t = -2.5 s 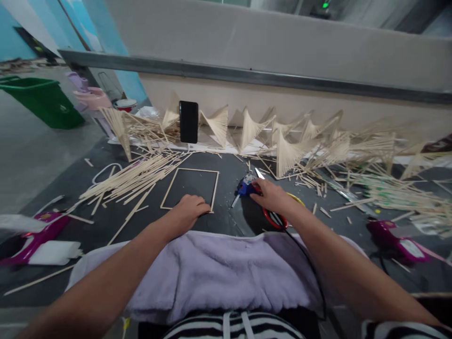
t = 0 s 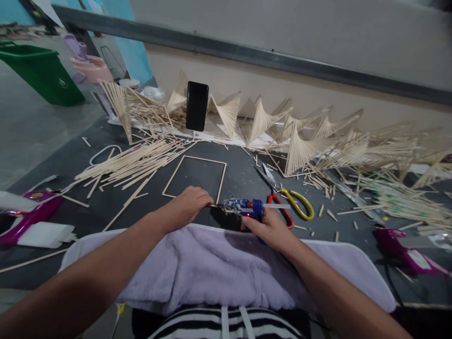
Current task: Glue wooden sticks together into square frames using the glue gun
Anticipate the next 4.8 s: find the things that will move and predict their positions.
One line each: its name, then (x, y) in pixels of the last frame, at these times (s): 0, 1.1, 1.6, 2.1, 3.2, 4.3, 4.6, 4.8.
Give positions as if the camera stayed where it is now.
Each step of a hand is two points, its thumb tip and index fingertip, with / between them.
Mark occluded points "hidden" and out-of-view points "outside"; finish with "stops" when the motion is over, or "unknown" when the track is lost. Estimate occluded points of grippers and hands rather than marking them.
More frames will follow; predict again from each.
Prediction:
blue hot glue gun: (247, 208) (248, 200) (249, 191) (249, 191) (249, 191) (255, 200) (263, 197) (249, 203)
right hand: (243, 219)/(245, 226) (256, 214)/(256, 196) (216, 202)/(214, 206) (219, 209)/(218, 214) (245, 211)/(247, 221) (269, 217)/(258, 188) (258, 212)/(255, 208) (245, 215)/(247, 218)

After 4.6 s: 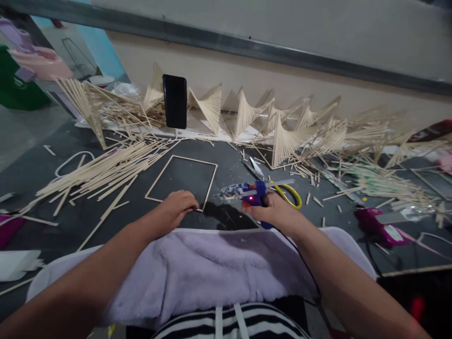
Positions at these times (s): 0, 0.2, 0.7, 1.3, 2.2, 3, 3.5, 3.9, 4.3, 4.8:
blue hot glue gun: (251, 193) (237, 200) stops
right hand: (246, 209)/(243, 205) (233, 214)/(236, 217) (233, 209)/(236, 217) (231, 209)/(237, 221) (232, 208)/(238, 217) (234, 209)/(238, 217) (233, 209)/(237, 214) (233, 209)/(238, 214) (234, 209)/(236, 214) (235, 208)/(234, 211)

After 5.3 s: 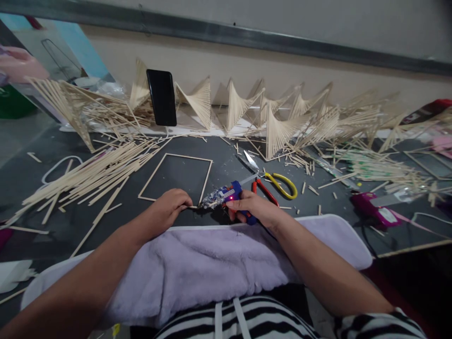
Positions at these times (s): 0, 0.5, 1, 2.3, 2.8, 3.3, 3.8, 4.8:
blue hot glue gun: (227, 194) (239, 186) (250, 176) (219, 173) stops
right hand: (227, 204)/(230, 207) (237, 194)/(234, 197) (244, 177)/(244, 182) (213, 180)/(208, 179) stops

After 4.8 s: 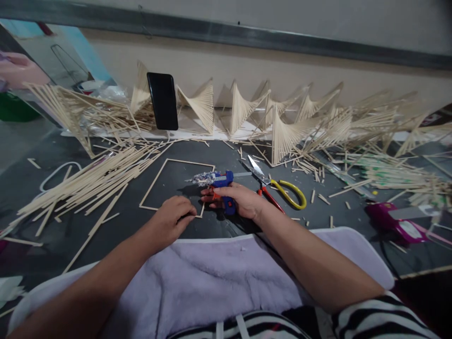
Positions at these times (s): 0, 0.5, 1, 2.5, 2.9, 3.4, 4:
blue hot glue gun: (220, 181) (219, 181) (218, 183) (223, 156) stops
right hand: (214, 191)/(208, 188) (213, 192)/(208, 189) (213, 194)/(207, 189) (217, 166)/(216, 160) stops

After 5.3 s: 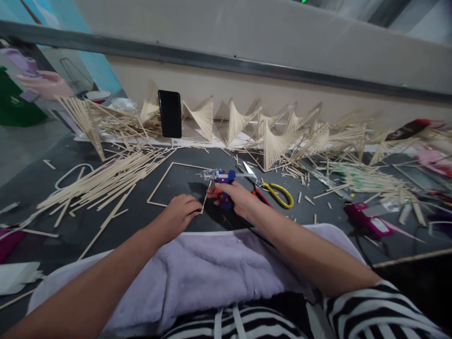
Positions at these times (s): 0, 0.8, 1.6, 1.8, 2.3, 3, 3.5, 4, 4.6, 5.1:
right hand: (215, 183)/(214, 183) (215, 190)/(213, 188) (215, 189)/(210, 188) stops

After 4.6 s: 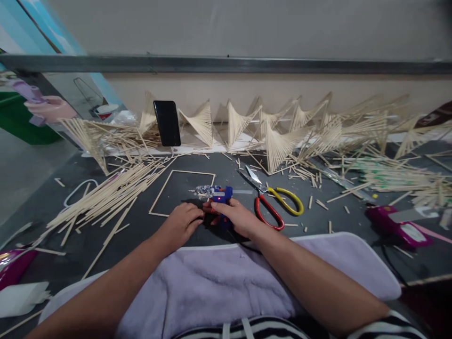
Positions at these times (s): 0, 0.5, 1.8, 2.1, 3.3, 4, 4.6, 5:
blue hot glue gun: (219, 195) (219, 194) (217, 197) (218, 197) (223, 195) (246, 180) (275, 184) (277, 182)
left hand: (202, 220)/(205, 220) (202, 220)/(204, 220) (201, 221)/(204, 221) (202, 221)/(204, 221) (197, 219)/(200, 219) (188, 208)/(188, 211) (156, 194)/(157, 193) (158, 192)/(157, 195)
right hand: (212, 204)/(208, 202) (211, 204)/(207, 202) (210, 207)/(206, 203) (210, 206)/(206, 203) (215, 204)/(210, 200) (236, 182)/(233, 179) (266, 184)/(262, 183) (269, 186)/(263, 185)

